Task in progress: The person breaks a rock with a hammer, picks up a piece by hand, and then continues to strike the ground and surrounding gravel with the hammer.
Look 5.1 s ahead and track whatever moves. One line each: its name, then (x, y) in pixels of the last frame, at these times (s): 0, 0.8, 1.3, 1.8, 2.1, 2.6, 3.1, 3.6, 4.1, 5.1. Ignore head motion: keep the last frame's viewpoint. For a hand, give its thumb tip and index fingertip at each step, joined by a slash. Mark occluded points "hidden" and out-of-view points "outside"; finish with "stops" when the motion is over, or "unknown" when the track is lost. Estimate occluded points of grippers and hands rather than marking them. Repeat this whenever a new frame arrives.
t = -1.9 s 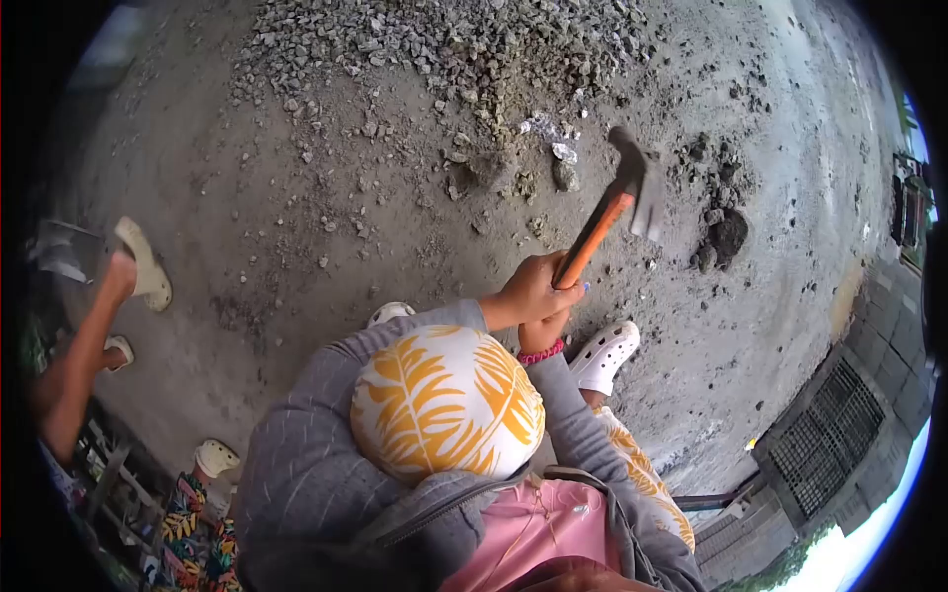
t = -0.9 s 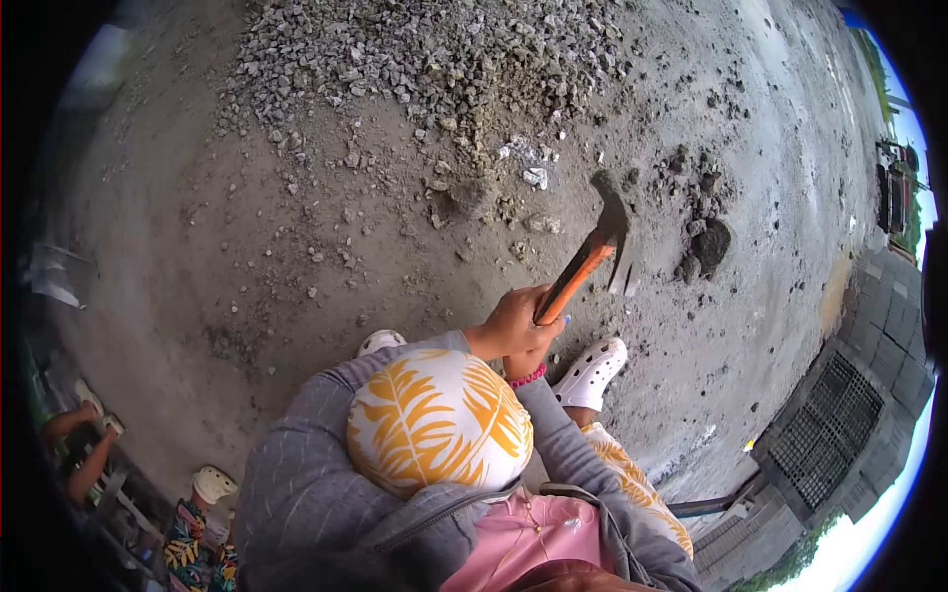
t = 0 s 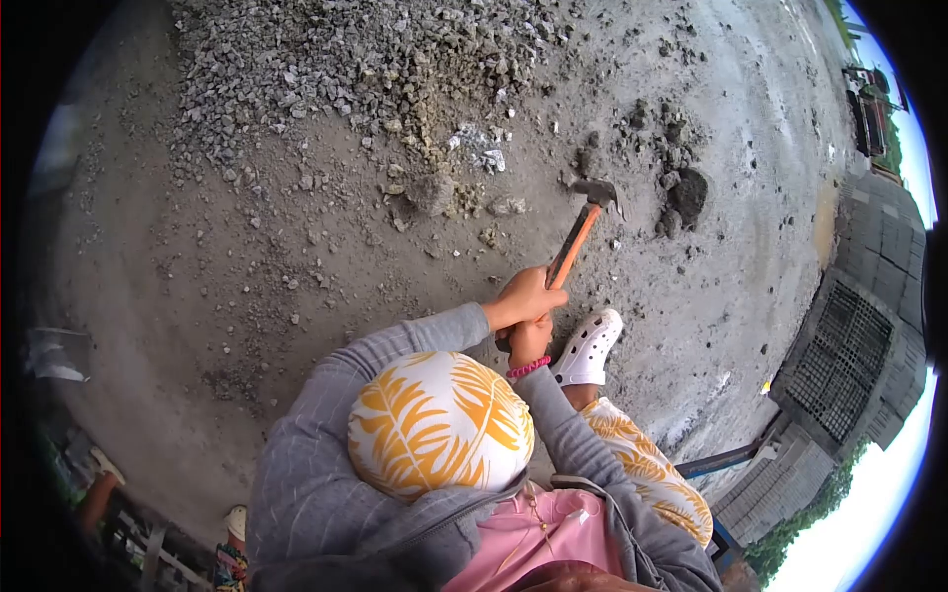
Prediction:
orange-handled claw hammer: (578, 237) (573, 238) (520, 253) (504, 252) (546, 252) (535, 219) (538, 224) (541, 237) (517, 227) (509, 203)
left hand: (561, 297)/(550, 291) (554, 307)/(542, 291) (525, 322)/(513, 317) (520, 315)/(512, 312) (542, 323)/(530, 309) (540, 291)/(528, 286) (536, 297)/(526, 291) (535, 311)/(524, 304) (528, 293)/(518, 292) (526, 260)/(517, 267)
right hand: (520, 300)/(521, 299) (506, 313)/(507, 309) (481, 342)/(481, 336) (484, 337)/(486, 327) (500, 317)/(503, 311) (501, 291)/(502, 290) (500, 299)/(503, 294) (497, 318)/(498, 309) (487, 311)/(489, 304) (486, 284)/(488, 284)

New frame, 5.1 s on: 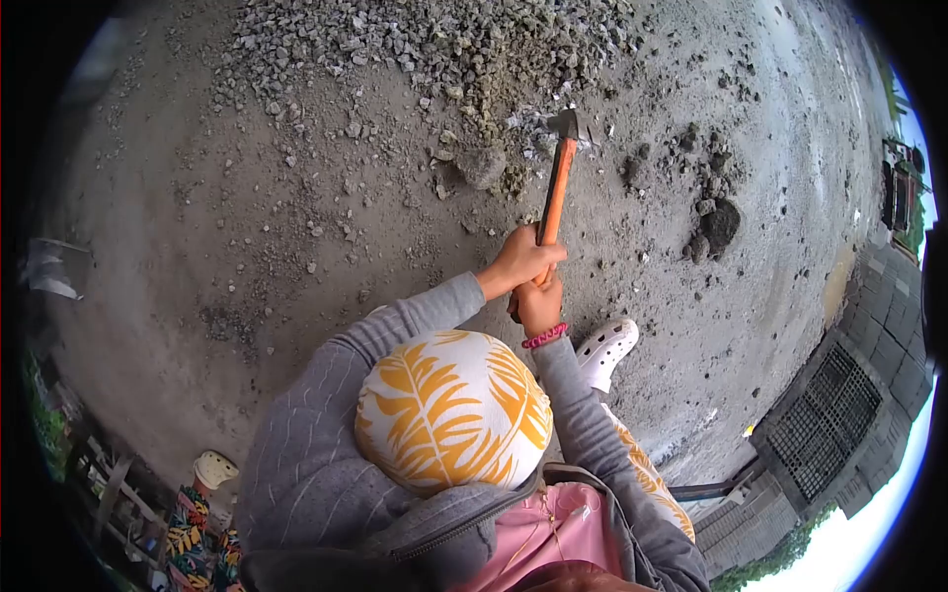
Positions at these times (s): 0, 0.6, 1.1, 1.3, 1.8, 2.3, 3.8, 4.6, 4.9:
orange-handled claw hammer: (557, 192) (604, 231) (586, 224) (575, 224) (582, 259) (512, 298) (524, 116) (578, 109) (662, 150)
fist-sized grey rock: (480, 166) (480, 166) (480, 166) (480, 166) (480, 166) (480, 166) (413, 125) (502, 167) (516, 123)
left hand: (564, 251)/(552, 257) (575, 293)/(566, 280) (568, 295)/(555, 289) (564, 291)/(554, 287) (566, 334)/(566, 316) (556, 341)/(562, 349) (418, 135)/(383, 111) (516, 182)/(506, 143) (518, 147)/(501, 104)
right hand: (517, 268)/(519, 268) (526, 285)/(528, 282) (518, 289)/(525, 279) (515, 286)/(520, 278) (513, 342)/(519, 325) (589, 322)/(591, 311) (511, 183)/(530, 184) (561, 165)/(573, 173) (604, 249)/(608, 230)

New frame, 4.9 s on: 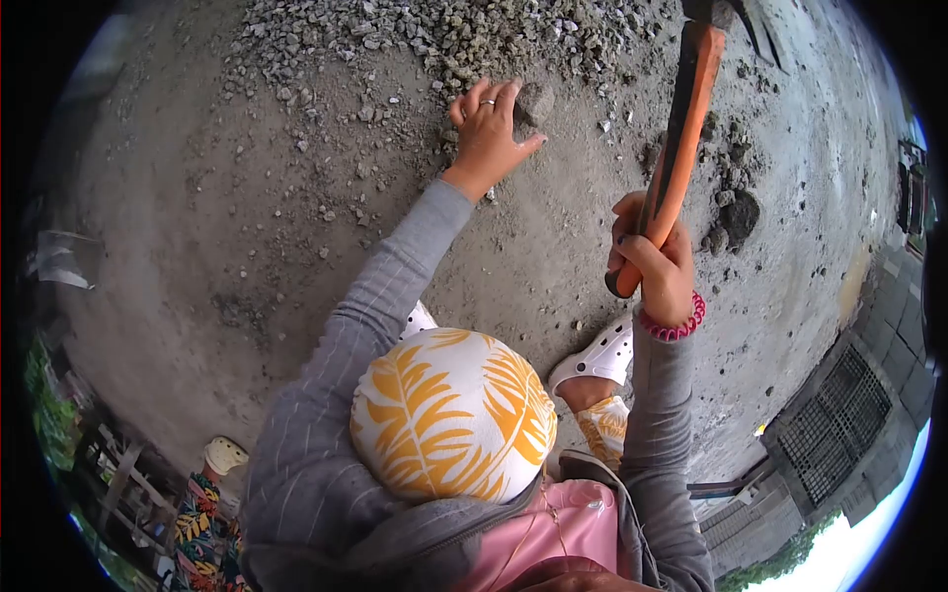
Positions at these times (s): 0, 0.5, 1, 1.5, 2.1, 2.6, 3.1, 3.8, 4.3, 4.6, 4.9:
orange-handled claw hammer: (683, 133) (752, 193) (608, 158) (539, 132) (544, 152) (516, 144) (727, 168) (663, 156) (680, 159) (521, 171) (621, 154)
fist-sized grey rock: (532, 105) (466, 78) stops
left hand: (534, 130)/(516, 87) (579, 200)/(603, 187) (602, 245)/(609, 199) (559, 203)/(556, 192) (563, 225)/(562, 215) (548, 194)/(546, 190) (638, 220)/(645, 175) (600, 217)/(609, 196) (607, 242)/(628, 207) (535, 226)/(548, 221) (590, 255)/(591, 244)
right hand: (623, 234)/(627, 215) (638, 230)/(629, 231) (553, 243)/(558, 215) (516, 214)/(516, 211) (534, 251)/(524, 229) (505, 212)/(515, 195) (548, 183)/(559, 170) (541, 195)/(560, 183) (539, 217)/(569, 195) (500, 242)/(512, 225) (527, 235)/(546, 215)

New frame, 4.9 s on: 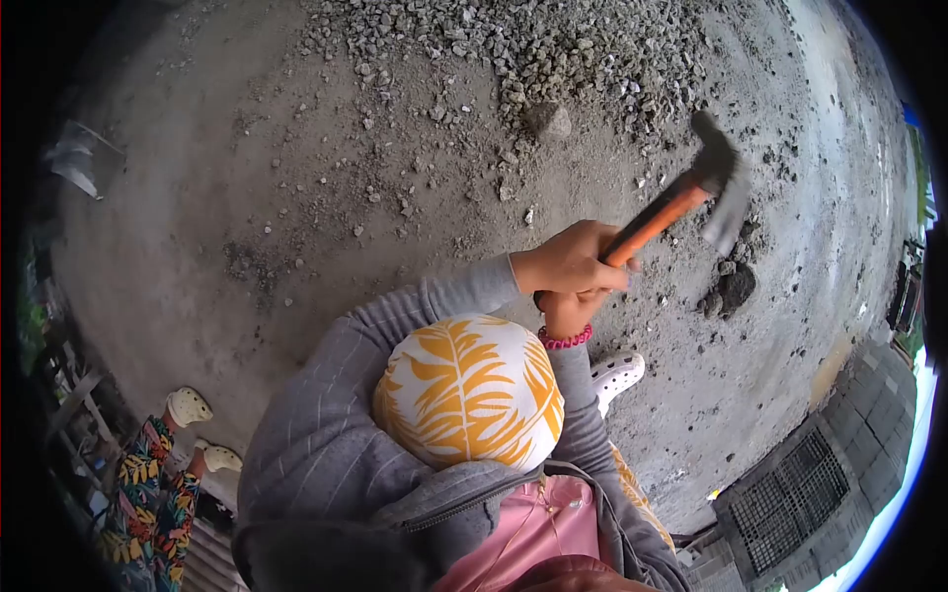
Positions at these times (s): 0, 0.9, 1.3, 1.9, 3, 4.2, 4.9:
orange-handled claw hammer: (662, 212) (638, 231) (654, 242) (579, 205) (559, 205) (596, 240) (526, 186)
left hand: (622, 288)/(622, 280) (594, 285)/(604, 275) (602, 295)/(613, 275) (567, 267)/(569, 262) (558, 269)/(561, 265) (567, 293)/(575, 282) (546, 250)/(550, 243)
right hand: (567, 261)/(586, 248) (547, 263)/(560, 255) (549, 269)/(575, 255) (520, 262)/(531, 252) (519, 277)/(527, 264) (531, 277)/(544, 266) (508, 265)/(517, 249)

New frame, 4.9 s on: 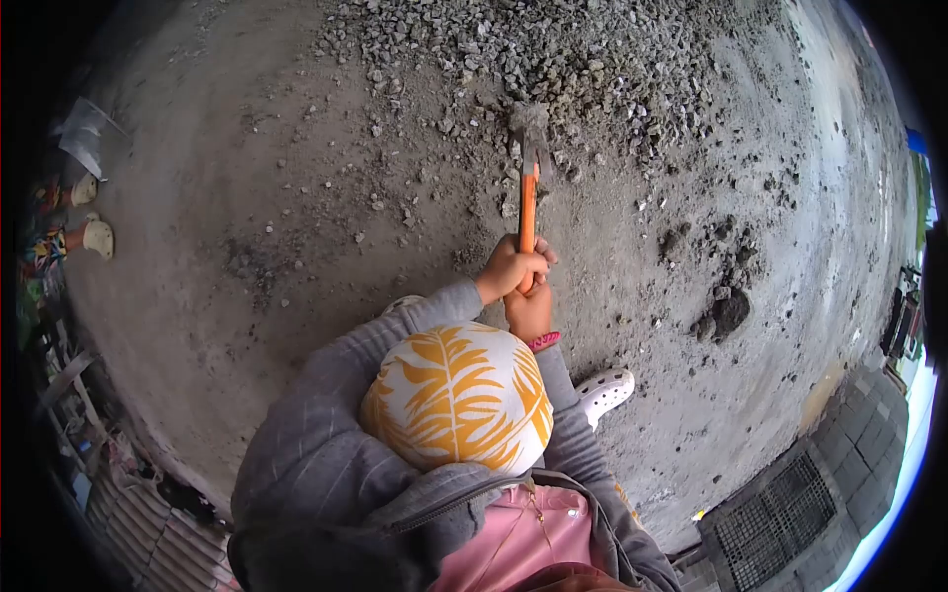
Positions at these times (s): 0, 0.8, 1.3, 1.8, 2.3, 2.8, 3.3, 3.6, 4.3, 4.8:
orange-handled claw hammer: (529, 204) (611, 285) (573, 266) (570, 296) (508, 295) (499, 296) (551, 254) (581, 197) (645, 235) (630, 251)
fist-sized grey rock: (527, 117) (527, 117) (527, 117) (527, 117) (527, 117) (523, 110) (529, 116) (542, 132) (546, 178) (575, 202)
left hand: (544, 269)/(549, 262) (570, 322)/(594, 301) (559, 324)/(575, 308) (557, 342)/(570, 324) (533, 343)/(502, 363) (535, 126)/(531, 94) (543, 131)/(537, 107) (560, 153)/(557, 126) (550, 195)/(565, 163) (566, 228)/(583, 193)
right hand: (506, 281)/(515, 265) (526, 299)/(539, 288) (516, 317)/(534, 292) (517, 333)/(519, 319) (500, 374)/(523, 343) (479, 355)/(497, 332) (528, 319)/(550, 296) (556, 250)/(575, 231) (621, 285)/(626, 276) (602, 293)/(608, 290)

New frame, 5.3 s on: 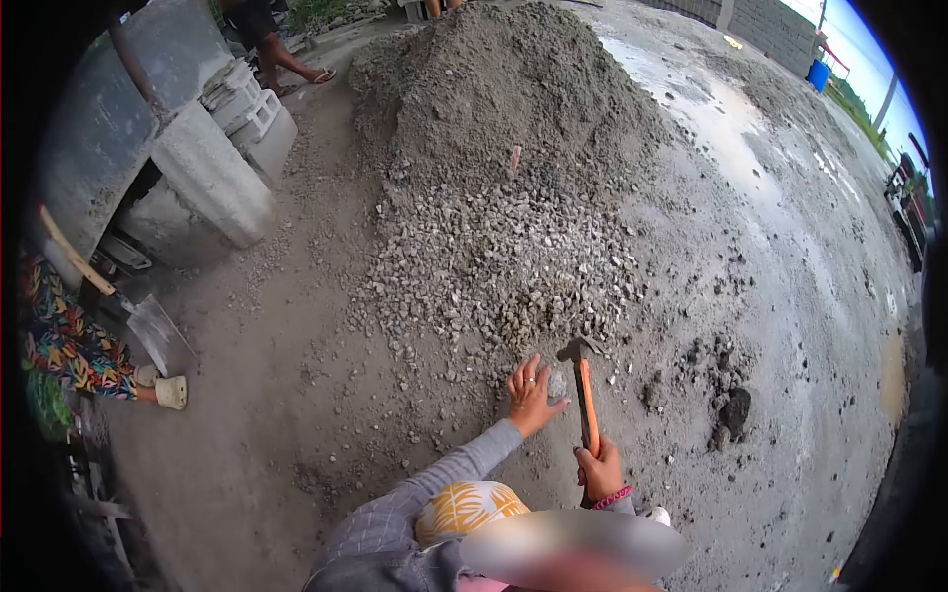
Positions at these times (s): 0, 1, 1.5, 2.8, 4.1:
orange-handled claw hammer: (587, 404) (571, 417) (567, 434) stops
left hand: (564, 400)/(547, 371) (577, 430)/(581, 435) (570, 473)/(564, 477) (566, 473)/(565, 476) (563, 479)/(561, 477)
right hand: (576, 451)/(583, 446) (546, 469)/(552, 459) (539, 479)/(540, 478) (536, 477)/(546, 469) (529, 492)/(536, 479)

